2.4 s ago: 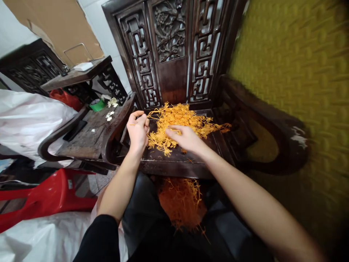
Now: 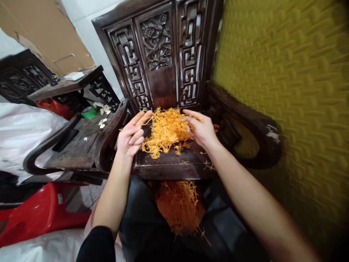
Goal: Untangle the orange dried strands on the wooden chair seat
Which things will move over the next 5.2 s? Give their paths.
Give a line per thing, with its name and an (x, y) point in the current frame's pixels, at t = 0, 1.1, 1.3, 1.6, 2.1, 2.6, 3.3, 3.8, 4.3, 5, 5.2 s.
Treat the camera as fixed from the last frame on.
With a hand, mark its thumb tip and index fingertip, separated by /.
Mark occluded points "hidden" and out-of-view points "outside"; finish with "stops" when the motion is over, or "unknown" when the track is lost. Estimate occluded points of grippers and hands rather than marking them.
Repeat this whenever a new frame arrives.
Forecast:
orange branching strand: (155, 141) (166, 148) (150, 135) (161, 146) (167, 149) (155, 146) (158, 141) (150, 138) (151, 139) (147, 138) (150, 139)
left hand: (140, 127)/(143, 113) (159, 130)/(164, 119) (140, 128)/(140, 115) (146, 128)/(150, 115) (145, 127)/(148, 108) (132, 126)/(135, 112) (144, 125)/(148, 115) (131, 122)/(130, 111) (126, 124)/(123, 115) (125, 124)/(121, 113) (129, 123)/(127, 112)
right hand: (188, 119)/(184, 113) (167, 135)/(170, 137) (219, 106)/(212, 114) (189, 115)/(183, 115) (166, 124)/(163, 126) (180, 123)/(178, 126) (176, 129)/(178, 134) (189, 120)/(189, 125) (168, 140)/(173, 145) (188, 129)/(196, 130) (186, 130)/(192, 130)

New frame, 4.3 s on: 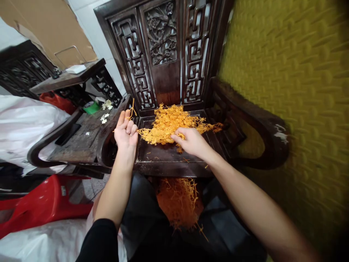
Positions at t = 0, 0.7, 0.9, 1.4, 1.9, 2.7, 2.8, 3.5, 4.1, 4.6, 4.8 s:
orange branching strand: (154, 135) (149, 134) (153, 135) (156, 136) (155, 137) (153, 133) (154, 132) (155, 141) (153, 142) (153, 144) (154, 151)
left hand: (129, 120)/(126, 110) (127, 120)/(124, 108) (132, 119)/(129, 107) (136, 118)/(135, 108) (135, 119)/(134, 111) (123, 117)/(120, 107) (118, 115)/(115, 105) (132, 122)/(133, 114) (126, 116)/(130, 115) (131, 119)/(135, 117) (135, 120)/(139, 115)
right hand: (171, 137)/(176, 142) (192, 126)/(200, 127) (190, 127)/(197, 127) (170, 131)/(177, 142) (166, 125)/(167, 138) (172, 136)/(174, 138) (175, 136)/(176, 136) (191, 128)/(191, 128) (185, 133)/(181, 125) (174, 131)/(169, 134) (170, 151)/(158, 138)

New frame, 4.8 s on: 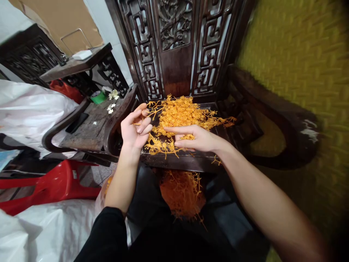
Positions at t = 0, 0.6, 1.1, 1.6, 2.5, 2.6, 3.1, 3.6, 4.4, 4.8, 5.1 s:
orange branching strand: (159, 142) (159, 136) (175, 141) (169, 153) (176, 145) (177, 145) (168, 144) (161, 145) (148, 135) (162, 137) (154, 139)
handful of small orange sprigs: hidden hidden hidden hidden hidden hidden (221, 119) (198, 126) (211, 120) (188, 137) (194, 127)
left hand: (141, 109)/(145, 104) (145, 110)/(150, 108) (170, 133)/(174, 123) (178, 135)/(173, 132) (179, 129)/(176, 126) (180, 128)/(177, 126) (174, 128)/(167, 125) (163, 120)/(158, 120) (148, 114)/(143, 116) (158, 119)/(154, 118) (151, 115)/(147, 117)
right hand: (176, 143)/(164, 129) (172, 140)/(174, 145) (180, 134)/(185, 142) (186, 121)/(191, 127) (178, 127)/(177, 127) (177, 128)/(178, 129) (209, 112)/(206, 111) (191, 122)/(193, 128) (191, 119)/(195, 125) (171, 138)/(167, 126) (182, 126)/(185, 130)

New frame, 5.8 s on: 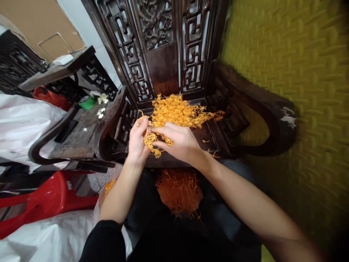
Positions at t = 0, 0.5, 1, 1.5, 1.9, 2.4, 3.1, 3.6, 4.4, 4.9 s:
orange branching strand: (152, 142) (156, 128) (148, 131) (147, 134) (144, 137) (143, 133) (158, 131) (160, 133) (150, 127) (139, 133)
handful of small orange sprigs: (168, 140) (189, 125) (173, 138) (181, 134) (166, 139) (181, 134) (172, 137) (182, 134) (193, 132) (204, 124)
left hand: (148, 117)/(146, 121) (142, 114)/(138, 118) (129, 106)/(126, 111) (135, 115)/(130, 118) (138, 114)/(133, 117) (129, 111)/(127, 118) (150, 111)/(147, 118) (165, 124)/(155, 112) (145, 120)/(148, 113) (134, 120)/(139, 112)
right hand: (155, 141)/(150, 130) (174, 119)/(176, 125) (162, 132)/(163, 138) (170, 134)/(167, 131) (153, 144)/(153, 137) (169, 137)/(172, 137) (158, 141)/(163, 133) (170, 127)/(172, 137) (179, 125)/(180, 133) (195, 111)/(193, 112)

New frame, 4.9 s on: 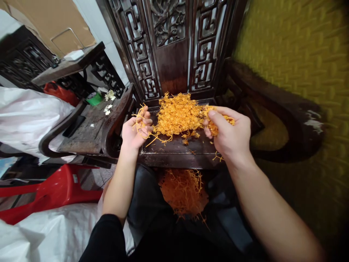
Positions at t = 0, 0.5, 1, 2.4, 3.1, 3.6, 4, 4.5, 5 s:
orange branching strand: (147, 131) (192, 193) hidden hidden hidden hidden hidden hidden hidden
handful of small orange sprigs: (218, 124) (211, 124) hidden (114, 192) hidden hidden hidden hidden hidden
long orange branching strand: hidden hidden hidden hidden (193, 125) (184, 91) (215, 34) (185, 85) (157, 109)
left hand: (142, 117)/(148, 109) (198, 191)/(200, 170) (164, 169)/(163, 160) (118, 185)/(118, 182) (177, 135)/(171, 122) (166, 119)/(162, 109) (158, 126)/(158, 118) (173, 117)/(147, 86) (157, 116)/(146, 90)
right hand: (209, 110)/(206, 111) (209, 115)/(202, 116) (168, 139)/(140, 159) (193, 153)/(191, 144) (185, 118)/(191, 118) (188, 57)/(202, 49) outside outside unknown

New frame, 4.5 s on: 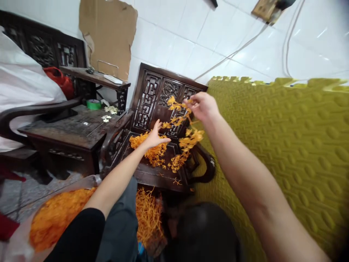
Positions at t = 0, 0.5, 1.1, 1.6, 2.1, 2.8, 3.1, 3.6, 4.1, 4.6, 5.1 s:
long orange branching strand: (184, 127) (183, 129) (197, 135) (180, 154) (184, 155) (173, 157) (179, 166) (171, 162) (183, 158) (167, 166) (166, 160)
left hand: (169, 139)/(159, 119) (180, 131)/(173, 122) (194, 125)/(192, 118) (181, 137)/(177, 131) (177, 135)/(178, 128) (169, 140)/(166, 144) (154, 130)/(151, 135) (172, 148)/(169, 149) (173, 150)/(168, 154) (174, 155)/(169, 156) (169, 148)/(167, 151)
right hand: (190, 98)/(200, 97) (199, 128)/(195, 124) (205, 134)/(199, 125) (181, 139)/(179, 136) (177, 133)/(176, 137) (166, 143)/(169, 149) (168, 146)/(170, 153) (172, 143)/(170, 146) (181, 141)/(181, 142) (171, 143)/(166, 145) (169, 147)/(168, 146)

